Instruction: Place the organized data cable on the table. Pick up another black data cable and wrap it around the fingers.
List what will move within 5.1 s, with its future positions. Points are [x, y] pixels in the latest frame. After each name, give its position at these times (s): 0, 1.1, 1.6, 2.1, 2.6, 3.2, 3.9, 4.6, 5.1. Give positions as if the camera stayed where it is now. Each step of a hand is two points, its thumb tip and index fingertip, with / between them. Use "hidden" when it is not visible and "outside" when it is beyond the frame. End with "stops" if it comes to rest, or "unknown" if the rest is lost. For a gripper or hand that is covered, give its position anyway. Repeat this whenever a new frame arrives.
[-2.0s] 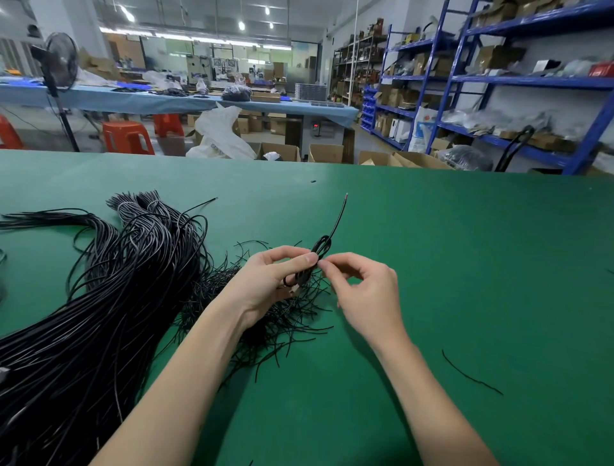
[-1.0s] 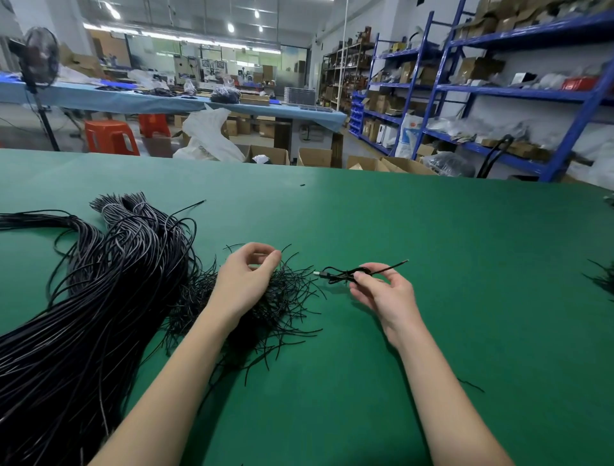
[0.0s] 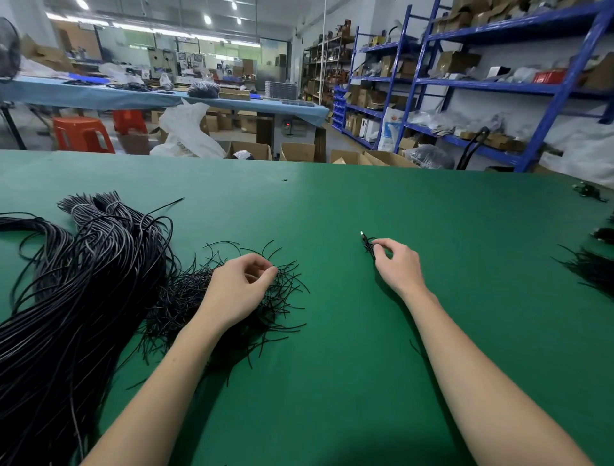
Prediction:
left hand: [276, 266]/[274, 271] [280, 272]/[279, 278] [272, 267]/[274, 272] [255, 259]/[259, 259] [141, 266]/[109, 261] [152, 244]/[130, 256] [146, 231]/[149, 247] [206, 296]/[210, 297] [142, 235]/[149, 255]
right hand: [379, 247]/[371, 244] [365, 254]/[369, 239] [290, 245]/[279, 250] [270, 274]/[266, 272] [237, 283]/[231, 284] [232, 280]/[227, 281] [166, 240]/[155, 247] [159, 253]/[162, 257] [180, 293]/[179, 295]

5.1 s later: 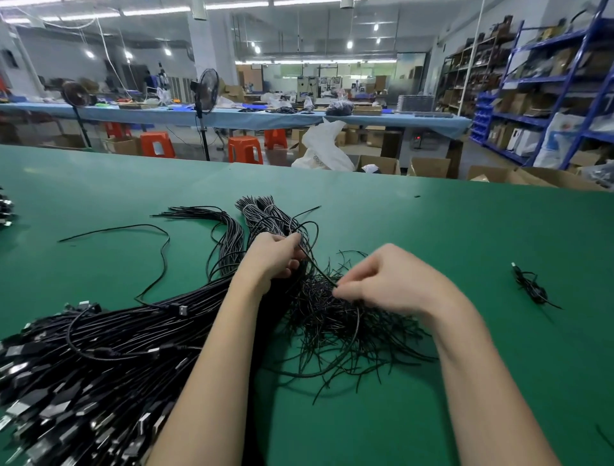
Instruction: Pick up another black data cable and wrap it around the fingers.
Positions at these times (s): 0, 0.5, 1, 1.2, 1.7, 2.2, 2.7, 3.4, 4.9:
black data cable: [347, 349] [425, 404] [428, 389] [436, 371] [436, 278] [452, 241] [447, 238] [458, 263] [418, 310]
left hand: [298, 235]/[302, 253] [423, 282]/[415, 292] [424, 356]/[418, 357] [435, 384]/[422, 379] [423, 250]/[427, 254] [431, 272]/[430, 277] [409, 259]/[421, 266] [454, 263]/[467, 255] [465, 274]/[487, 351]
right hand: [331, 291]/[330, 293] [413, 258]/[412, 256] [474, 275]/[472, 274] [483, 266]/[476, 265] [419, 303]/[408, 303] [469, 283]/[473, 265] [407, 324]/[395, 295] [453, 268]/[453, 269] [446, 321]/[439, 315]

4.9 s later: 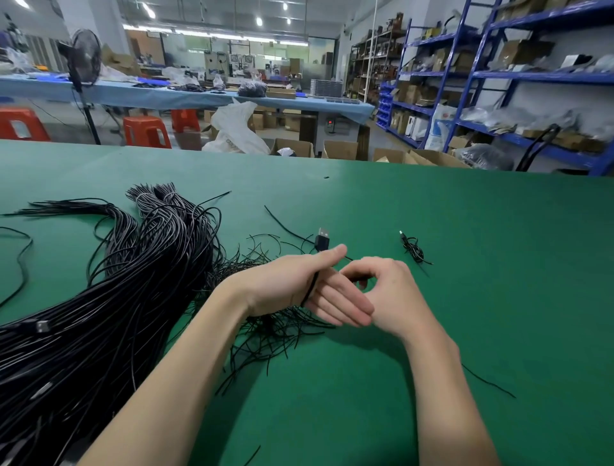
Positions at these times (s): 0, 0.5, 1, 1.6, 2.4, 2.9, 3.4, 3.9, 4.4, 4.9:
black data cable: [313, 283] [311, 290] [312, 284] [330, 279] [322, 294] [314, 286] [309, 294] [310, 264] [300, 251] [317, 289]
left hand: [348, 245]/[369, 310] [350, 252]/[367, 316] [343, 238]/[367, 297] [369, 287]/[372, 333] [366, 254]/[392, 312] [345, 233]/[380, 282] [362, 254]/[384, 317] [323, 221]/[357, 251] [306, 198]/[361, 214] [350, 255]/[362, 293]
right hand: [339, 290]/[333, 285] [344, 259]/[354, 271] [343, 252]/[340, 248] [332, 251]/[326, 260] [358, 207]/[342, 226] [340, 302]/[337, 321] [335, 276]/[338, 296] [339, 242]/[337, 242] [314, 290]/[310, 314] [353, 257]/[351, 265]

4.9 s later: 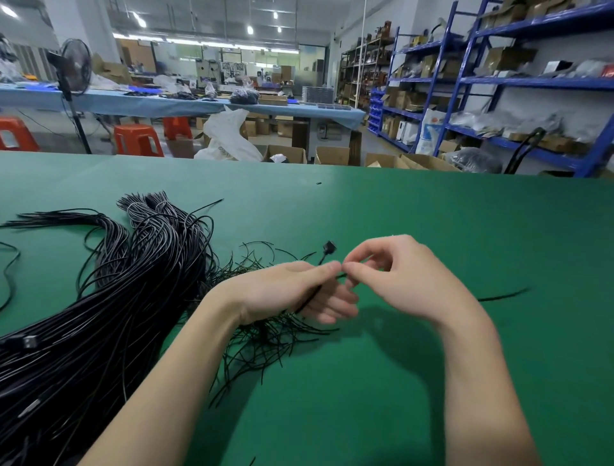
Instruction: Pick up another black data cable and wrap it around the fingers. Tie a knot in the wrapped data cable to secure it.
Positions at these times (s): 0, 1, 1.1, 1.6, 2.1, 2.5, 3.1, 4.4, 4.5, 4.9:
black data cable: [311, 296] [309, 305] [309, 303] [309, 246] [301, 244] [325, 242] [351, 280] [352, 283] [346, 283] [343, 288]
left hand: [342, 262]/[356, 299] [346, 268]/[355, 326] [343, 268]/[351, 322] [302, 211]/[340, 228] [294, 205]/[331, 214] [340, 242]/[321, 275] [360, 284]/[342, 304] [355, 252]/[350, 278] [351, 252]/[351, 277] [350, 263]/[336, 274]
right hand: [345, 264]/[344, 271] [339, 293]/[340, 309] [339, 284]/[345, 304] [324, 245]/[316, 252] [317, 269]/[310, 283] [341, 219]/[327, 239] [340, 271]/[344, 278] [352, 243]/[345, 273] [349, 248]/[346, 276] [352, 255]/[340, 261]

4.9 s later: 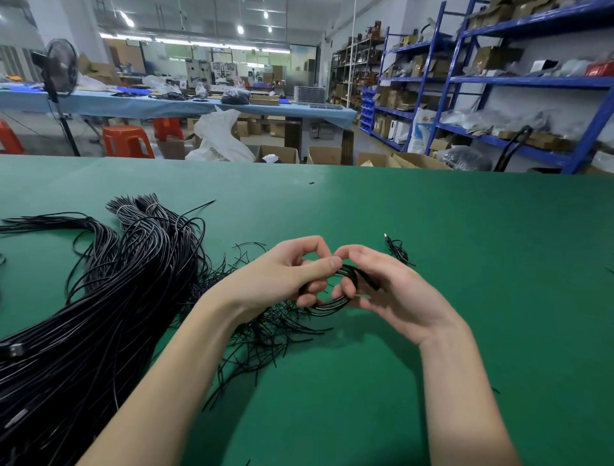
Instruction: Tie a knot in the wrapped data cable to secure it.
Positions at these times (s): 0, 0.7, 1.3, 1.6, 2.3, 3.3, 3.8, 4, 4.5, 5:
black data cable: [336, 287] [331, 286] [351, 259] [317, 252] [326, 271] [323, 272] [319, 286] [315, 285] [276, 261] [277, 259]
left hand: [342, 263]/[328, 274] [337, 261]/[325, 279] [292, 217]/[315, 241] [335, 236]/[348, 241] [344, 260]/[340, 283] [342, 271]/[335, 287] [332, 272]/[331, 297] [326, 269]/[326, 293] [280, 244]/[284, 262] [278, 244]/[288, 258]
right hand: [344, 255]/[332, 261] [352, 256]/[350, 271] [354, 255]/[348, 262] [324, 253]/[304, 250] [340, 235]/[339, 231] [324, 258]/[324, 261] [331, 265]/[330, 269] [328, 264]/[325, 270] [289, 320]/[291, 308] [308, 299]/[313, 304]

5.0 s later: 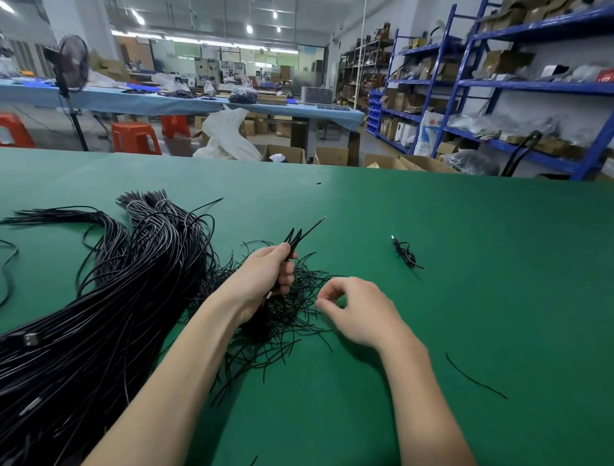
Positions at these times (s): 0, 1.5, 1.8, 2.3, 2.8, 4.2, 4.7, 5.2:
black data cable: [286, 258] [338, 267] [333, 267] [334, 261] [337, 263] [324, 259] [331, 262] [341, 275]
black twist tie: [318, 311] [329, 256] [327, 263] [331, 256] [332, 261] [338, 278] [328, 261] [333, 267]
left hand: [287, 243]/[297, 256] [340, 271]/[328, 277] [336, 272]/[321, 279] [334, 264]/[327, 278] [333, 262]/[331, 282] [321, 258]/[315, 277] [327, 260]/[322, 279] [335, 274]/[324, 295]
right hand: [316, 299]/[320, 304] [332, 260]/[334, 273] [326, 268]/[330, 272] [329, 263]/[331, 267] [332, 272]/[330, 268] [334, 273]/[342, 258] [337, 282]/[339, 267] [334, 286]/[340, 269]

